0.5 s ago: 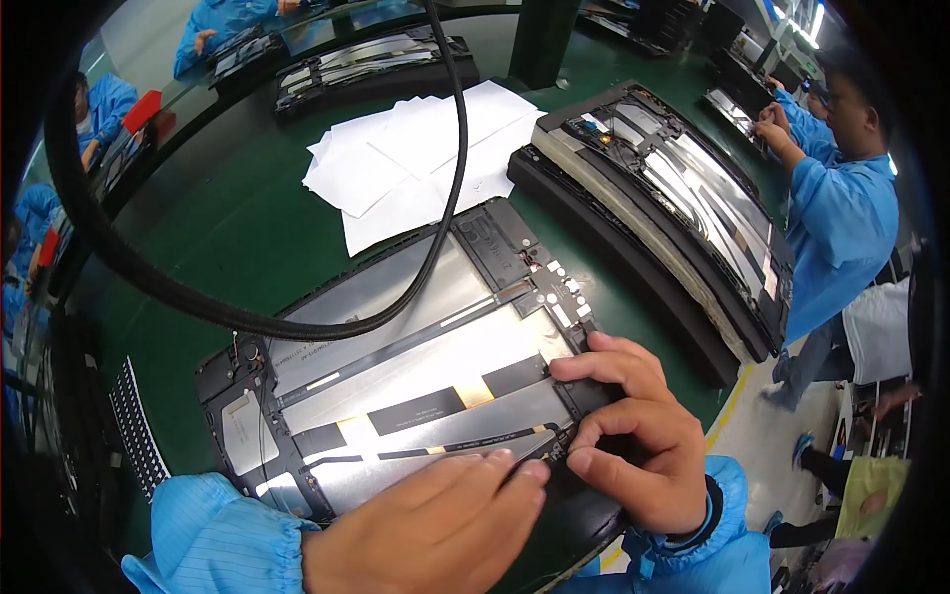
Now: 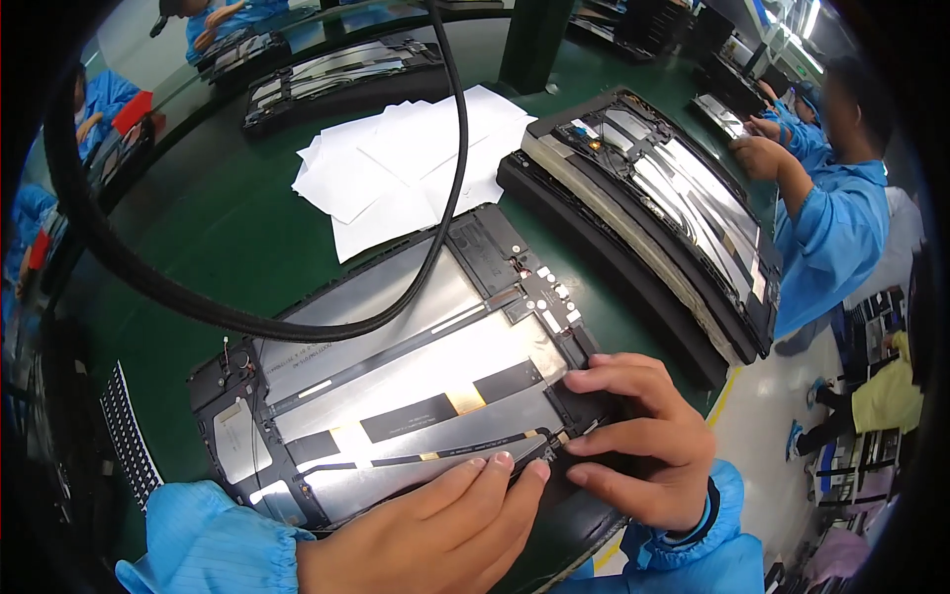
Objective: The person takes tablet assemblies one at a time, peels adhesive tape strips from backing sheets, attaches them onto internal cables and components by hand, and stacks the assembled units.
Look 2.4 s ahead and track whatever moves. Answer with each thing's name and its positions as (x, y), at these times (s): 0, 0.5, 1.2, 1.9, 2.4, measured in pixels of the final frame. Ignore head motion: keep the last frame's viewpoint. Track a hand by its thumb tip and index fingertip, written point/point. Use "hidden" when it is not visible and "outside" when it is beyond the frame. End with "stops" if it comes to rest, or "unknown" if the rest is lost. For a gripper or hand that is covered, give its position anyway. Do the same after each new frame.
open tablet assembly on black foam tray: (401, 389) (401, 389) (401, 389) (366, 380) (148, 390)
left hand: (487, 551)/(523, 500) (488, 549)/(521, 501) (459, 509)/(530, 472) (330, 349)/(299, 308) (74, 415)/(88, 360)
right hand: (580, 475)/(584, 449) (568, 466)/(577, 452) (572, 440)/(579, 431) (456, 543)/(468, 514) (212, 463)/(176, 348)

